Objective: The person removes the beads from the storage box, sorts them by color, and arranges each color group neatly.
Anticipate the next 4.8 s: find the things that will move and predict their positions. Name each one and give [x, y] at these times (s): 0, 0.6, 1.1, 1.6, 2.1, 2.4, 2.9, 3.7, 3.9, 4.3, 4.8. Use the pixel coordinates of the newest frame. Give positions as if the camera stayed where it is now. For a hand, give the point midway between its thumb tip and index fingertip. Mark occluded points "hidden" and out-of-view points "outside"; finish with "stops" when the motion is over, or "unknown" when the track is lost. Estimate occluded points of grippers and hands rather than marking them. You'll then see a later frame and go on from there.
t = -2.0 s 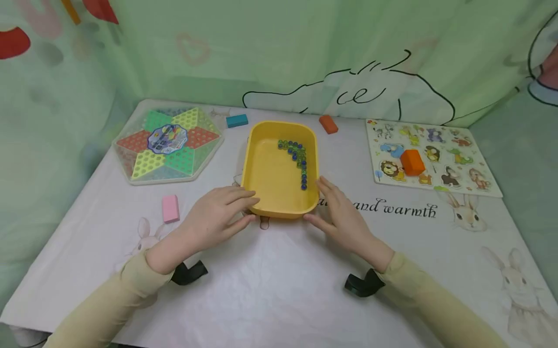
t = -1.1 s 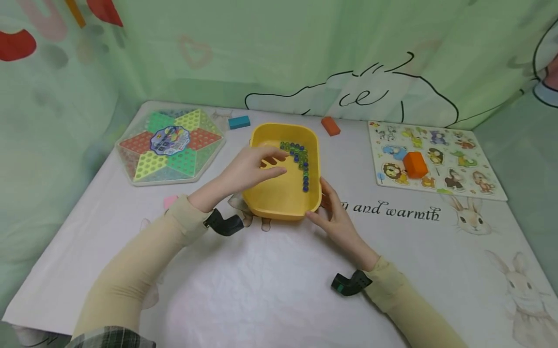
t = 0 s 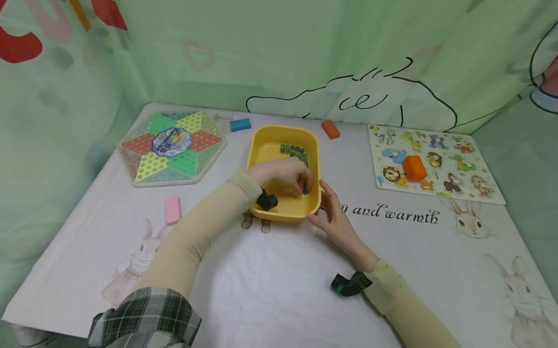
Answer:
blue glass bead: [305, 191] [305, 191] [309, 181] [304, 229] [305, 244] [304, 240] [304, 244] stops
left hand: [319, 191] [319, 190] [320, 183] [316, 230] [317, 244] [317, 241] [317, 245] [316, 248] [316, 220] [327, 161] [321, 182]

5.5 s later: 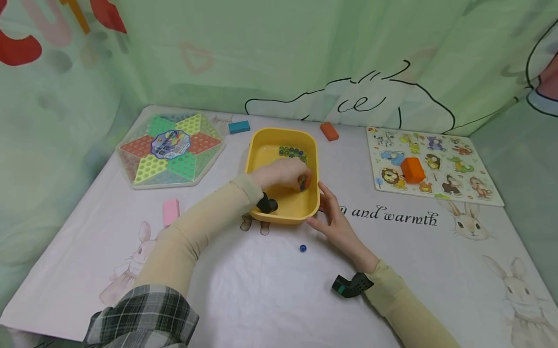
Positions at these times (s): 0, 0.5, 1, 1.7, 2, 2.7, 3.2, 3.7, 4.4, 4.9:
blue glass bead: [303, 187] [304, 182] [303, 197] [290, 249] [293, 244] [295, 246] stops
left hand: [315, 187] [315, 181] [315, 198] [305, 249] [307, 245] [309, 247] [308, 246] [315, 229] [324, 174] [318, 185]

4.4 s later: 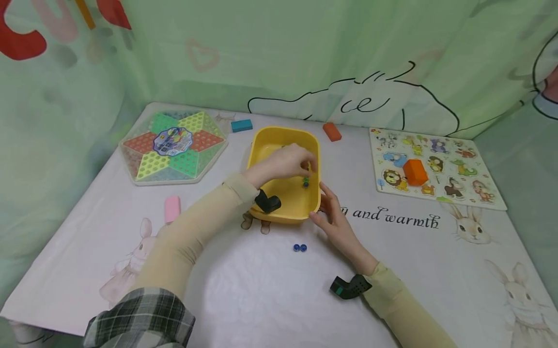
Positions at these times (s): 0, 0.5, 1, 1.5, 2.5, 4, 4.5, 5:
blue glass bead: [305, 185] [305, 185] [306, 183] [308, 179] [287, 227] [290, 244] stops
left hand: [326, 174] [320, 185] [320, 184] [321, 181] [301, 230] [304, 246] [305, 246] [325, 197]

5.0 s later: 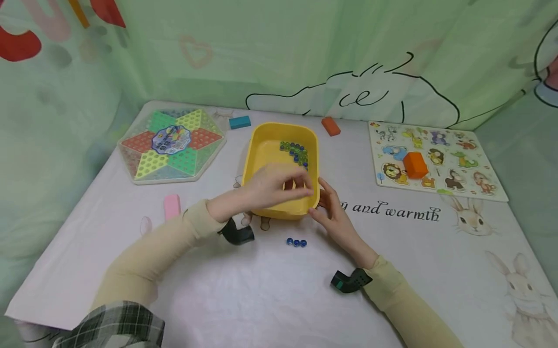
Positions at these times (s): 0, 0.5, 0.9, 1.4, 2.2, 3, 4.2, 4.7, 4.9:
green glass bead: [304, 175] [304, 175] [304, 175] [304, 178] [304, 181] [305, 257] stops
left hand: [323, 192] [323, 159] [319, 172] [317, 174] [316, 182] [316, 256] [322, 181] [317, 253] [314, 254]

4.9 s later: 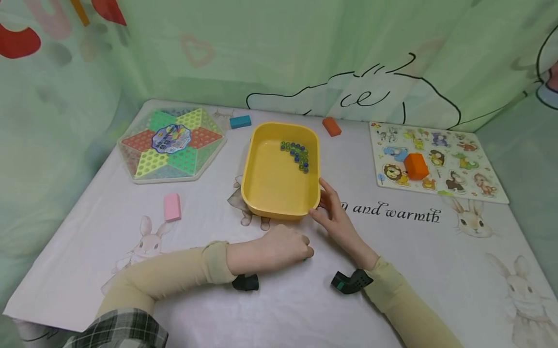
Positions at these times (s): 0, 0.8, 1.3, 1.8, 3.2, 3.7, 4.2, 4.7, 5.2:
blue glass bead: hidden hidden hidden hidden [307, 167] [296, 195] [282, 241] stops
left hand: [315, 255] [326, 243] [329, 158] [318, 156] [317, 169] [307, 195] [294, 239] stops

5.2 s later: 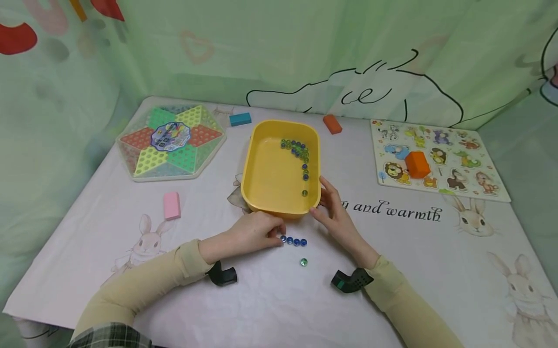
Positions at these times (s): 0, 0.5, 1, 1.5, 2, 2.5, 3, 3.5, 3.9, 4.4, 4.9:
green glass bead: [304, 192] [304, 192] [304, 192] [304, 192] [304, 192] [306, 195] [311, 188] [304, 214] [295, 245] [295, 263] [300, 262]
left hand: [297, 239] [312, 197] [324, 164] [320, 183] [318, 192] [318, 191] [318, 186] [314, 209] [309, 243] [308, 261] [310, 261]

